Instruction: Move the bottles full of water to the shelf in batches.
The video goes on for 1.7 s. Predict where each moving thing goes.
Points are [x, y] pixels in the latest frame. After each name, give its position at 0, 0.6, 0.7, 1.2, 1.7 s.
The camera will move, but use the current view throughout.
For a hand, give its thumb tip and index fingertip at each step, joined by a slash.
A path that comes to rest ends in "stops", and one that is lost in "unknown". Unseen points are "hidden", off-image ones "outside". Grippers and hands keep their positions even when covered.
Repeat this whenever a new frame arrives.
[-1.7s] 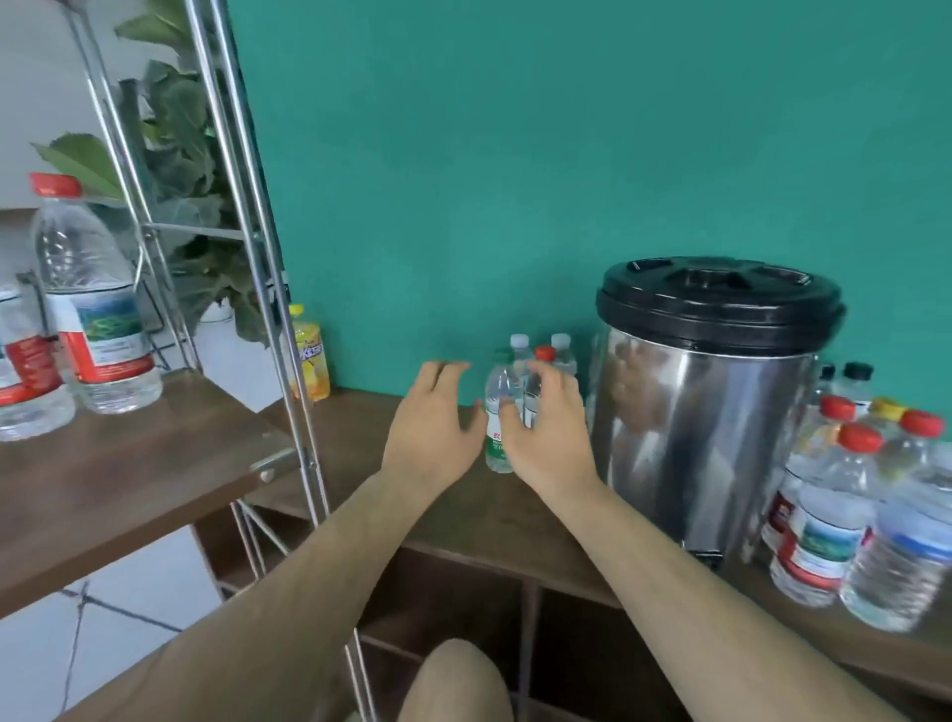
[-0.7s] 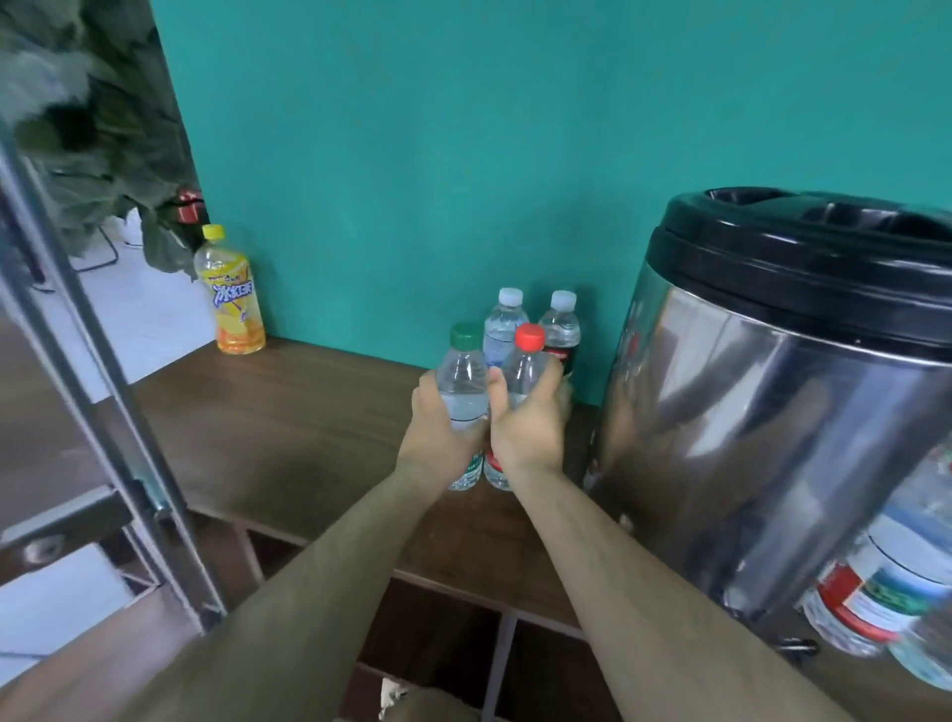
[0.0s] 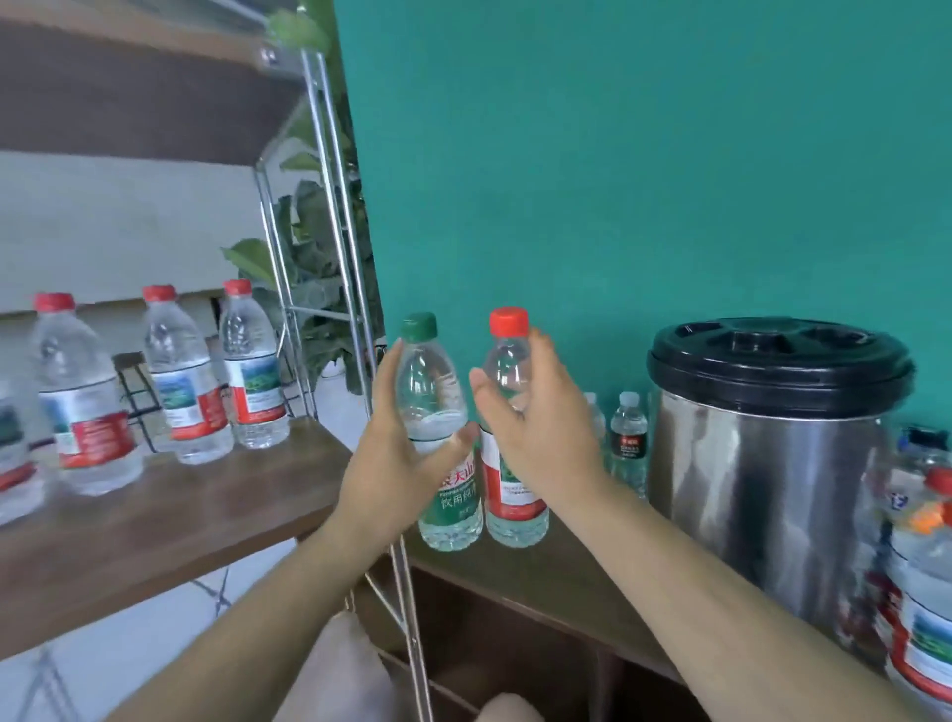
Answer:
green-capped water bottle: [437, 435] [13, 402] outside outside outside
red-capped water bottle: [513, 430] [186, 369] [156, 380] [60, 409] [51, 407]
left hand: [472, 430]/[398, 342] [94, 374]/outside [65, 393]/outside [2, 413]/outside outside
right hand: [476, 370]/[500, 340] [104, 279]/[159, 269] [71, 298]/[134, 283] outside/[43, 308] [46, 375]/[105, 318]

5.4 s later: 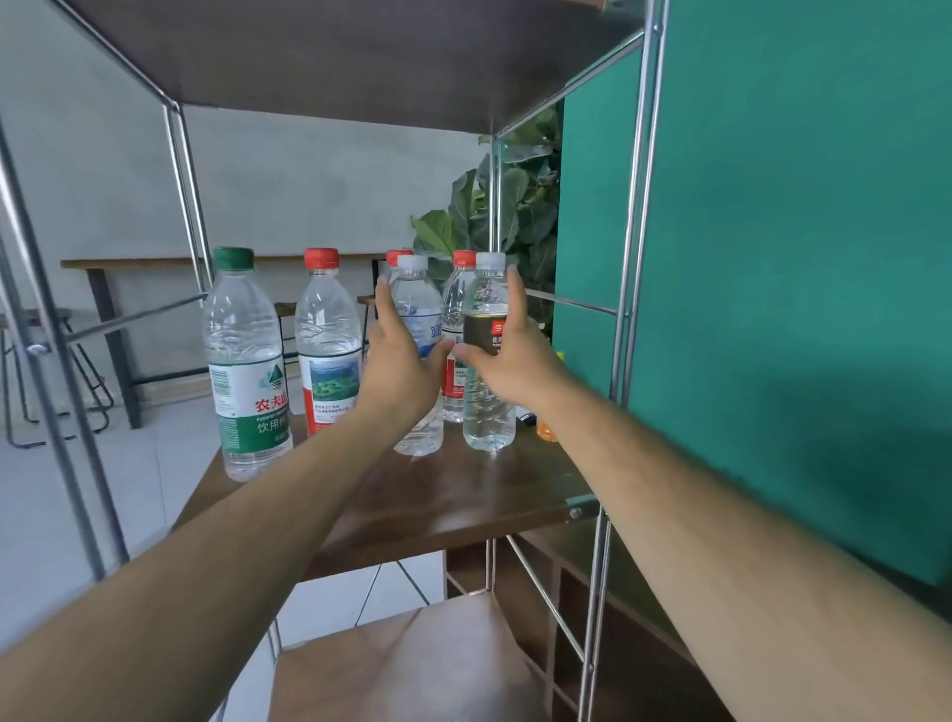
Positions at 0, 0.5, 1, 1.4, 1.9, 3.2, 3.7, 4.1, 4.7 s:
white-capped water bottle with blue label: [416, 357] [402, 334] stops
red-capped water bottle: hidden hidden outside outside outside [319, 330] [236, 392] [233, 387] hidden
white-capped water bottle with blue label: hidden hidden outside outside outside [464, 324] [341, 377] [329, 382] hidden
left hand: [448, 338]/[378, 278] [453, 346]/[413, 284] outside outside outside [401, 290]/[280, 145] [286, 350]/[187, 274] [290, 353]/[188, 285] outside

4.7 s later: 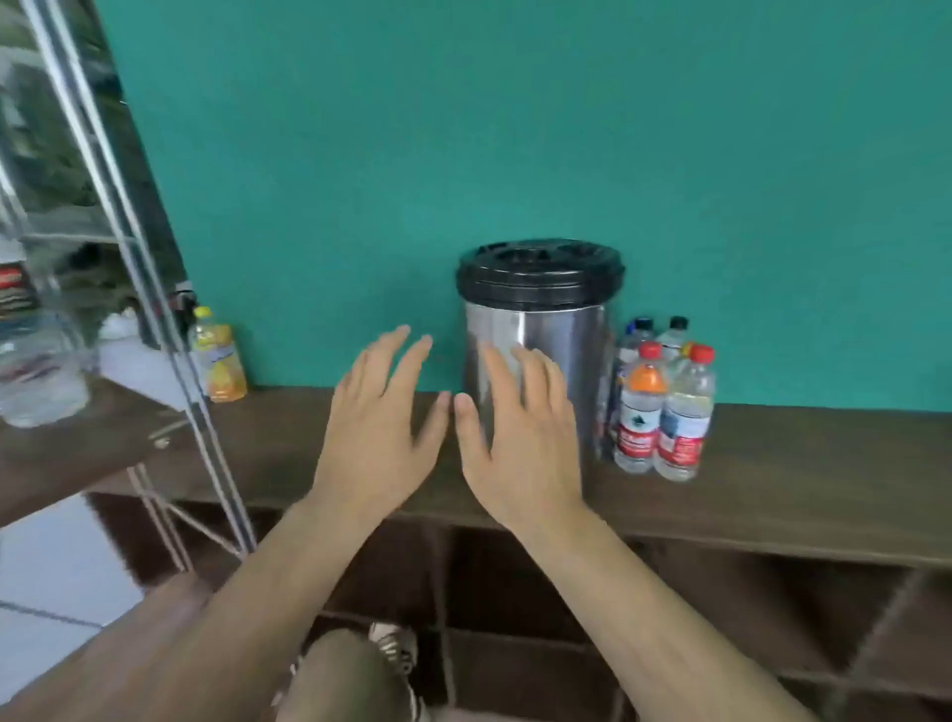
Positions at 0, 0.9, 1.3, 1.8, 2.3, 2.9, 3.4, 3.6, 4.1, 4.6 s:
red-capped water bottle: [640, 409] [654, 406] [671, 438] [543, 463] [6, 336] outside outside stops
red-capped water bottle: [686, 414] [696, 418] [718, 458] [610, 476] [170, 336] [77, 327] [60, 359] stops
black-capped Fanta bottle with orange label: [635, 350] [635, 350] [635, 350] [635, 350] [635, 350] [635, 350] [635, 350] [635, 350] [635, 350] [654, 374]
yellow-capped juice bottle: [683, 362] [683, 362] [683, 362] [683, 362] [683, 362] [683, 362] [683, 362] [683, 362] [683, 362] [702, 395]
left hand: [441, 397]/[420, 346] [674, 414]/[680, 371] [696, 458]/[703, 409] [587, 479]/[591, 404] [78, 330]/outside outside outside [97, 336]/[71, 273] [648, 381]/[651, 329] [676, 393]/[664, 330]
right hand: [467, 395]/[491, 346] [678, 395]/[725, 365] [699, 443]/[745, 402] [576, 451]/[623, 374] [42, 293]/[122, 182] outside/[37, 200] [4, 324]/[46, 233] [142, 340]/[159, 302] [674, 405]/[690, 371] [691, 395]/[731, 357]

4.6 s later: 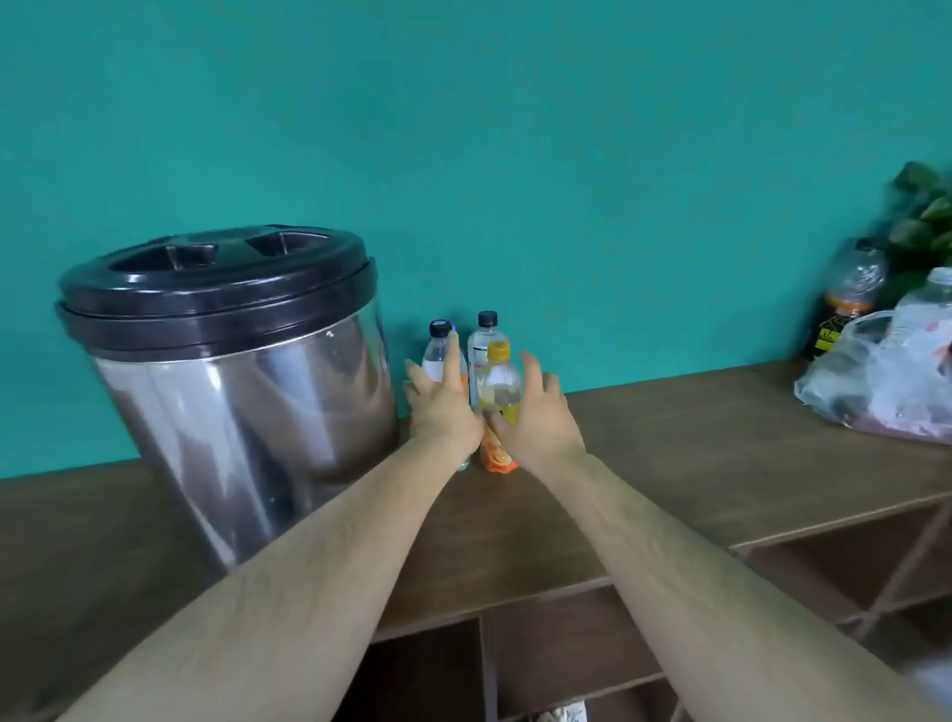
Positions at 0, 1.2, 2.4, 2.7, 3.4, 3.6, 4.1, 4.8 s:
black-capped Fanta bottle with orange label: [445, 390] [255, 700] hidden hidden hidden hidden hidden hidden
yellow-capped juice bottle: [500, 408] [362, 687] outside outside hidden hidden hidden hidden
blue bottle with blue cap: hidden [443, 378] [443, 378] [443, 378] [443, 378] [443, 378] [443, 378] [468, 397]
black-capped bottle with white label: [485, 351] [485, 351] [485, 351] [485, 351] [485, 351] [485, 351] [485, 351] [512, 394]
left hand: [473, 409]/[448, 334] [299, 693]/[198, 573] unknown
right hand: [489, 409]/[524, 356] [312, 691]/[385, 508] unknown

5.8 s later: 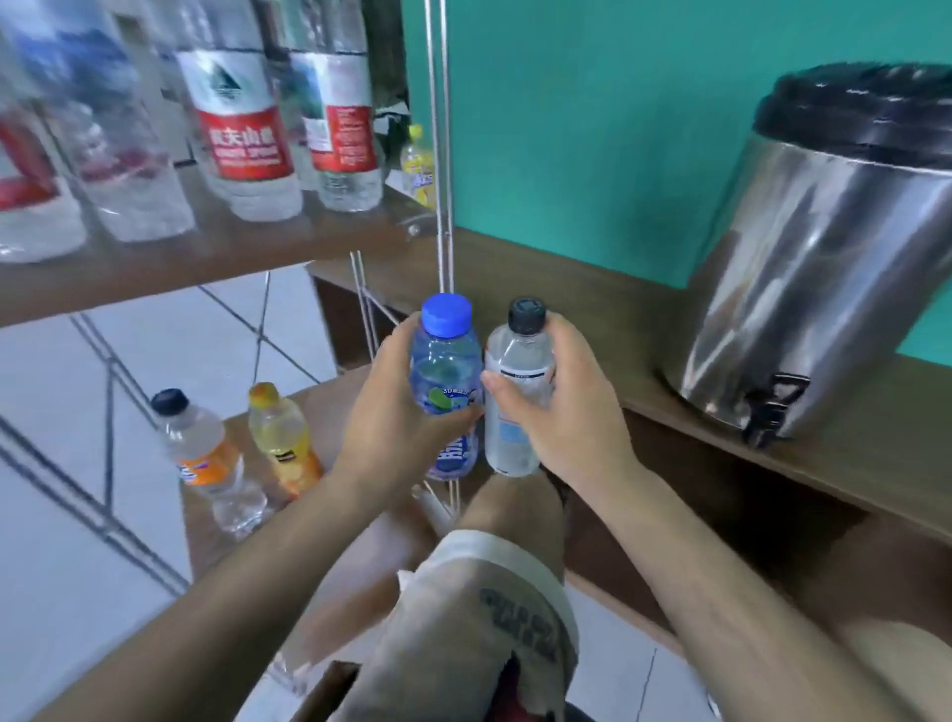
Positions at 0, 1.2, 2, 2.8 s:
blue bottle with blue cap: [446, 387] [348, 402] [319, 391] hidden
black-capped bottle with white label: [518, 389] [388, 393] [391, 462] hidden
left hand: [478, 410]/[443, 326] [368, 425]/[329, 377] [548, 266]/[541, 252] outside
right hand: [488, 373]/[521, 329] [378, 397]/[398, 352] [576, 250]/[579, 260] outside

